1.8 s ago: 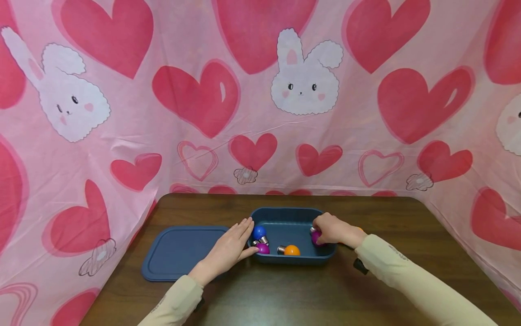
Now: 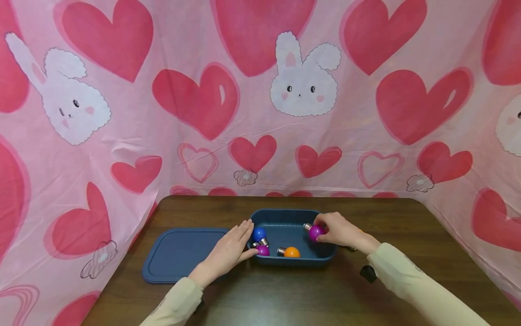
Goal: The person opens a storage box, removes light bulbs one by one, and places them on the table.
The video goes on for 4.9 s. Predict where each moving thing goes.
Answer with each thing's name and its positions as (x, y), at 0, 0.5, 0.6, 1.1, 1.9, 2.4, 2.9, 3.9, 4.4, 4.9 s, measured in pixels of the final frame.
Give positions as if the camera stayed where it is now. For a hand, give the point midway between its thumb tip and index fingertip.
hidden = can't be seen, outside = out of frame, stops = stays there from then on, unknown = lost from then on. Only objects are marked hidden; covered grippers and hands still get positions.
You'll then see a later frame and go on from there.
purple light bulb: (315, 233) (330, 224) (333, 223) (356, 227) (380, 238) (380, 248) stops
right hand: (316, 236) (331, 228) (335, 227) (358, 232) (384, 243) (384, 252) (383, 251) (384, 248) (375, 237) (354, 232)

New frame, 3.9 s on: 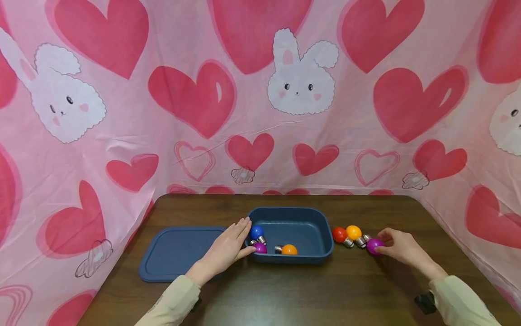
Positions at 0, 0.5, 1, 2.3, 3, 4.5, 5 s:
orange light bulb: (288, 250) (288, 250) (288, 250) (288, 250) (287, 250) (295, 243) (311, 232)
right hand: (380, 245) (372, 235) (351, 230) (306, 240) (291, 248) (296, 244) (314, 233)

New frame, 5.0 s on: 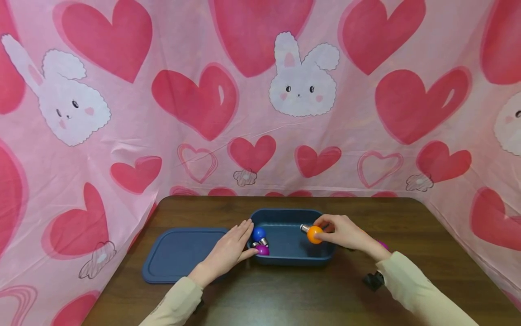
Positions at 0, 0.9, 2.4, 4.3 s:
orange light bulb: (313, 234) (358, 232) (396, 243) (395, 248)
right hand: (316, 235) (361, 231) (402, 242) (402, 247)

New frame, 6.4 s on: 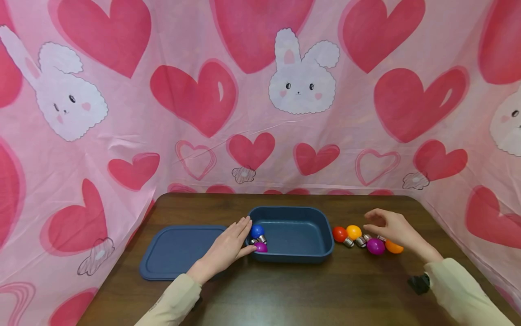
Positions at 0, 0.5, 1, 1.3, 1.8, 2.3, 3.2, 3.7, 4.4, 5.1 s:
blue light bulb: (257, 232) (257, 232) (257, 232) (257, 232) (257, 232) (257, 232) (257, 232) (259, 233) (289, 215) (342, 203)
right hand: (367, 226) (338, 222) (309, 226) (295, 226) (275, 228) (263, 229) (257, 235) (259, 235) (290, 216) (343, 205)

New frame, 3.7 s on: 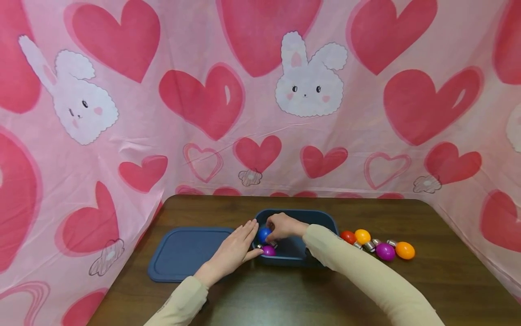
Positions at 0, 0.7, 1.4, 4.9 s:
blue light bulb: (265, 235) (296, 218) (350, 206) hidden
right hand: (266, 237) (297, 219) (351, 208) unknown

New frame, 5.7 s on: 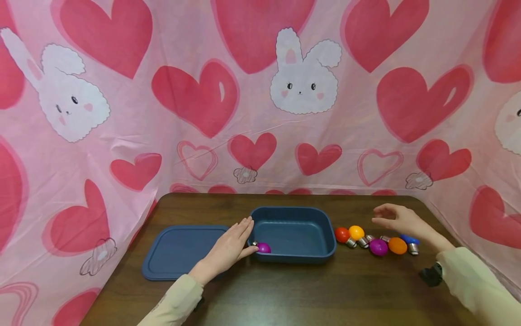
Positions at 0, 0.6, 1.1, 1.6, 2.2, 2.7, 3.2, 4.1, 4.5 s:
purple light bulb: (263, 247) (263, 247) (263, 247) (263, 247) (263, 247) (262, 247) (261, 246) (269, 244) (286, 237)
right hand: (376, 219) (341, 225) (314, 233) (291, 240) (275, 242) (266, 247) (261, 251) (270, 247) (287, 239)

